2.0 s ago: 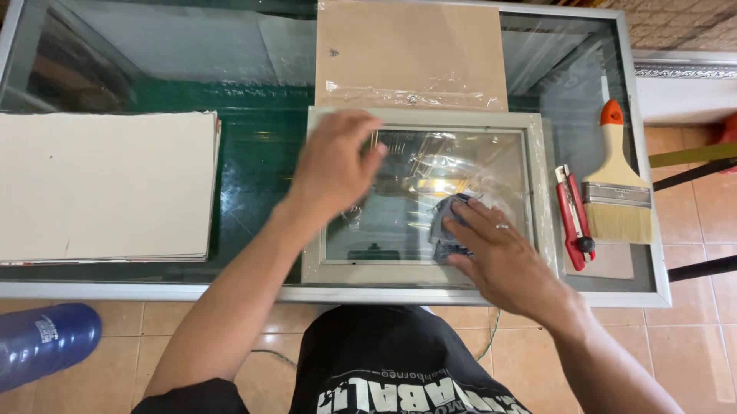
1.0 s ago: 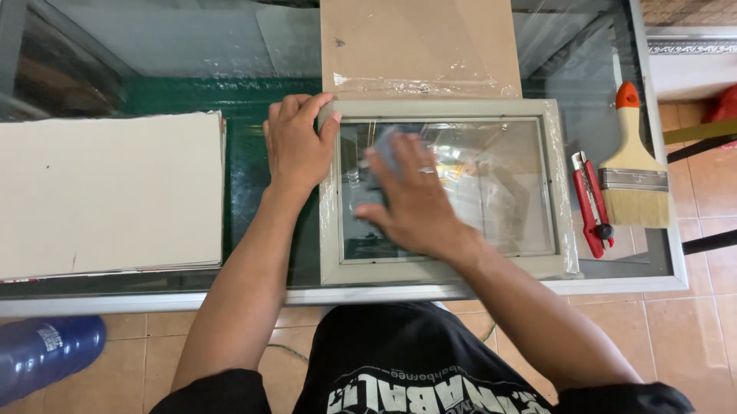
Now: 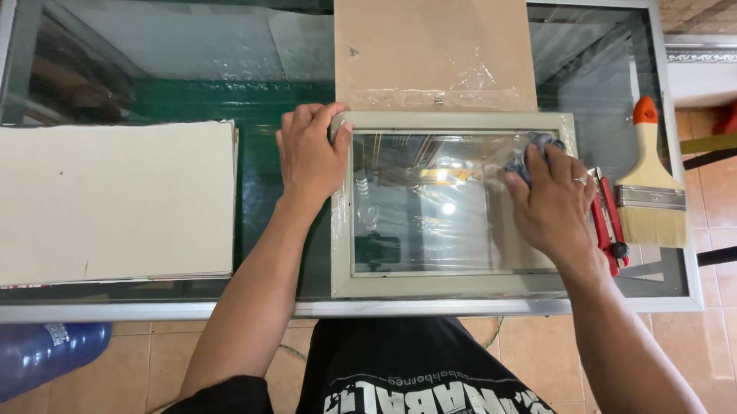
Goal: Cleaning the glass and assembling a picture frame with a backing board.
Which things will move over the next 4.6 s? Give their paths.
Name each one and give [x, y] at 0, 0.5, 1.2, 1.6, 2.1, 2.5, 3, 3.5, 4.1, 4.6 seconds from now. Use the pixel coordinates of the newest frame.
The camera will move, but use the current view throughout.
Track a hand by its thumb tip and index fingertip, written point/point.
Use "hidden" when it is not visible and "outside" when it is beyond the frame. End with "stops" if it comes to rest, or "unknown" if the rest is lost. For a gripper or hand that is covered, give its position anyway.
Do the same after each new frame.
blue-gray cleaning cloth: [533, 160] [360, 151] [461, 226] [495, 222] [416, 215] [415, 199] [499, 176] [538, 164] [475, 150] [388, 183]
right hand: [497, 179]/[520, 151] [374, 165]/[349, 151] [440, 277]/[447, 229] [478, 272]/[483, 224] [383, 278]/[401, 211] [367, 267]/[397, 197] [433, 226]/[476, 176] [486, 192]/[526, 157] [445, 197]/[466, 147] [356, 262]/[373, 192]

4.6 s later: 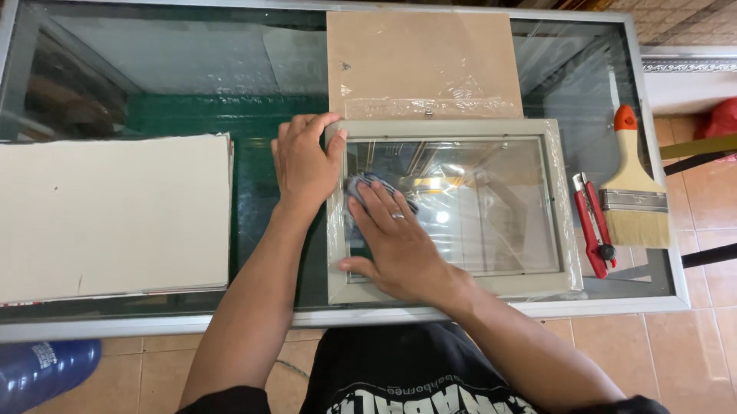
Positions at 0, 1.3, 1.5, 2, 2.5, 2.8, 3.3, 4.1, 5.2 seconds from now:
blue-gray cleaning cloth: [374, 193] [518, 243] [411, 242] [518, 202] [481, 178] [410, 162] [498, 155] [480, 166] [368, 177]
right hand: [344, 272]/[360, 202] [526, 258]/[507, 244] [423, 247]/[399, 231] [514, 218]/[509, 193] [478, 199]/[475, 167] [393, 190]/[397, 157] [503, 171]/[493, 151] [476, 197]/[474, 161] [384, 186]/[363, 186]

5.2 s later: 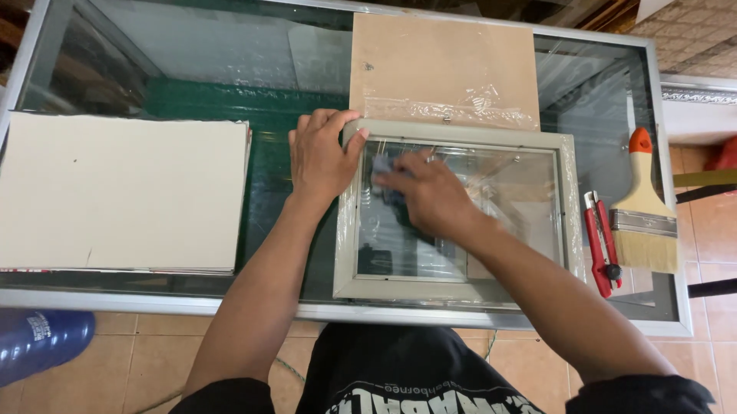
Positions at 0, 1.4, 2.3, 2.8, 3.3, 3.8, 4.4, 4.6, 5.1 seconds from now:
blue-gray cleaning cloth: [387, 176] [434, 253] [498, 196] [387, 155] [527, 181] [391, 171] [386, 147] [384, 158] [520, 238]
right hand: [402, 186]/[381, 184] [459, 268]/[437, 255] [498, 214]/[495, 199] [394, 175]/[383, 159] [535, 200]/[521, 183] [398, 201]/[388, 173] [380, 181]/[376, 154] [385, 185]/[373, 172] [515, 273]/[503, 246]

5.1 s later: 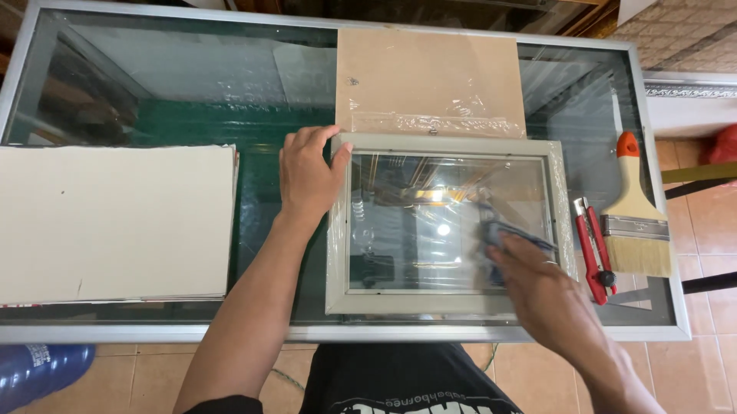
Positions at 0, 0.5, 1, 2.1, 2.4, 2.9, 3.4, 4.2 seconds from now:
blue-gray cleaning cloth: [507, 246] [426, 189] [375, 184] [516, 218] [404, 249] [384, 185] [378, 191] [395, 184]
left hand: [345, 149]/[337, 132] [350, 146]/[341, 131] [350, 148]/[342, 131] [349, 148]/[340, 132] [349, 148]/[341, 132] [349, 147]/[340, 127] [384, 200]/[389, 178] [390, 208]/[393, 172]
right hand: [504, 282]/[491, 255] [387, 257]/[405, 197] [350, 242]/[366, 184] [469, 266]/[491, 220] [389, 323]/[394, 249] [358, 269]/[368, 197] [478, 167]/[488, 135] [527, 152]/[521, 137]

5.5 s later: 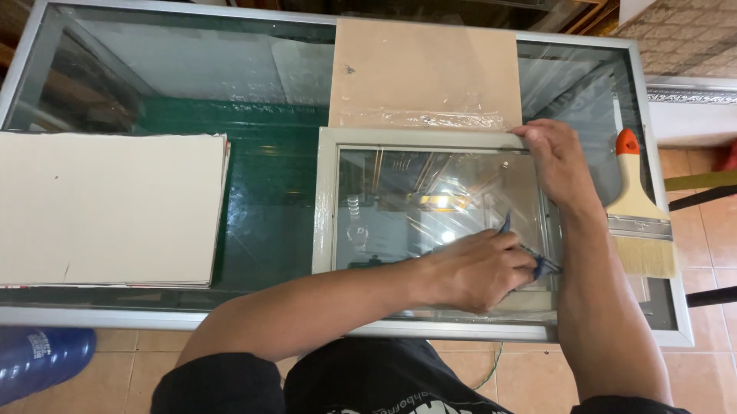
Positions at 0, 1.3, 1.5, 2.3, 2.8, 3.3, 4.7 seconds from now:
blue-gray cleaning cloth: [524, 260] [470, 180] [378, 173] [519, 175] [373, 174] [351, 176] [392, 246]
left hand: [504, 274]/[516, 273] [476, 201]/[480, 178] [380, 199]/[388, 175] [520, 207]/[518, 196] [379, 198]/[375, 178] [357, 195]/[349, 185] [388, 240]/[389, 217]
right hand: [529, 131]/[515, 128] [519, 146]/[512, 133] [518, 146]/[511, 132] [529, 137]/[511, 128] [525, 131]/[513, 127] [520, 140]/[512, 128] [521, 142]/[511, 129]

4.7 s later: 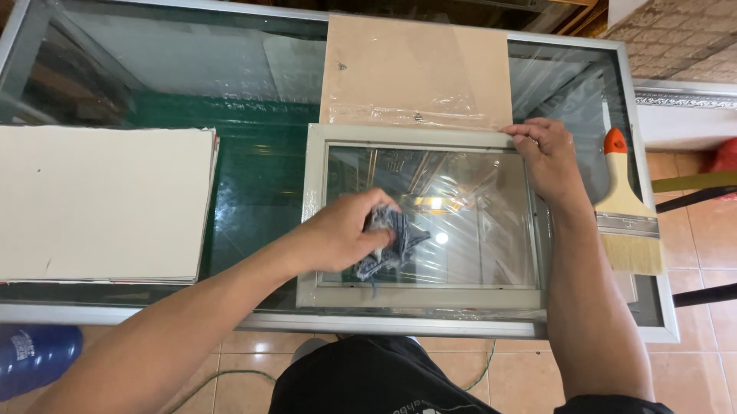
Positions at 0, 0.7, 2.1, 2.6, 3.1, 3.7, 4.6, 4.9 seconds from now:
blue-gray cleaning cloth: [387, 239] [358, 162] [467, 183] [495, 216] [526, 253] [344, 252] [373, 220] [377, 213]
left hand: [383, 233]/[384, 211] [348, 163]/[343, 160] [492, 175]/[489, 173] [523, 156]/[522, 159] [514, 242]/[507, 251] [334, 240]/[354, 255] [365, 211]/[379, 228] [378, 195]/[380, 214]
right hand: [515, 138]/[505, 126] [517, 139]/[509, 125] [522, 134]/[507, 125] [540, 116]/[513, 122] stops

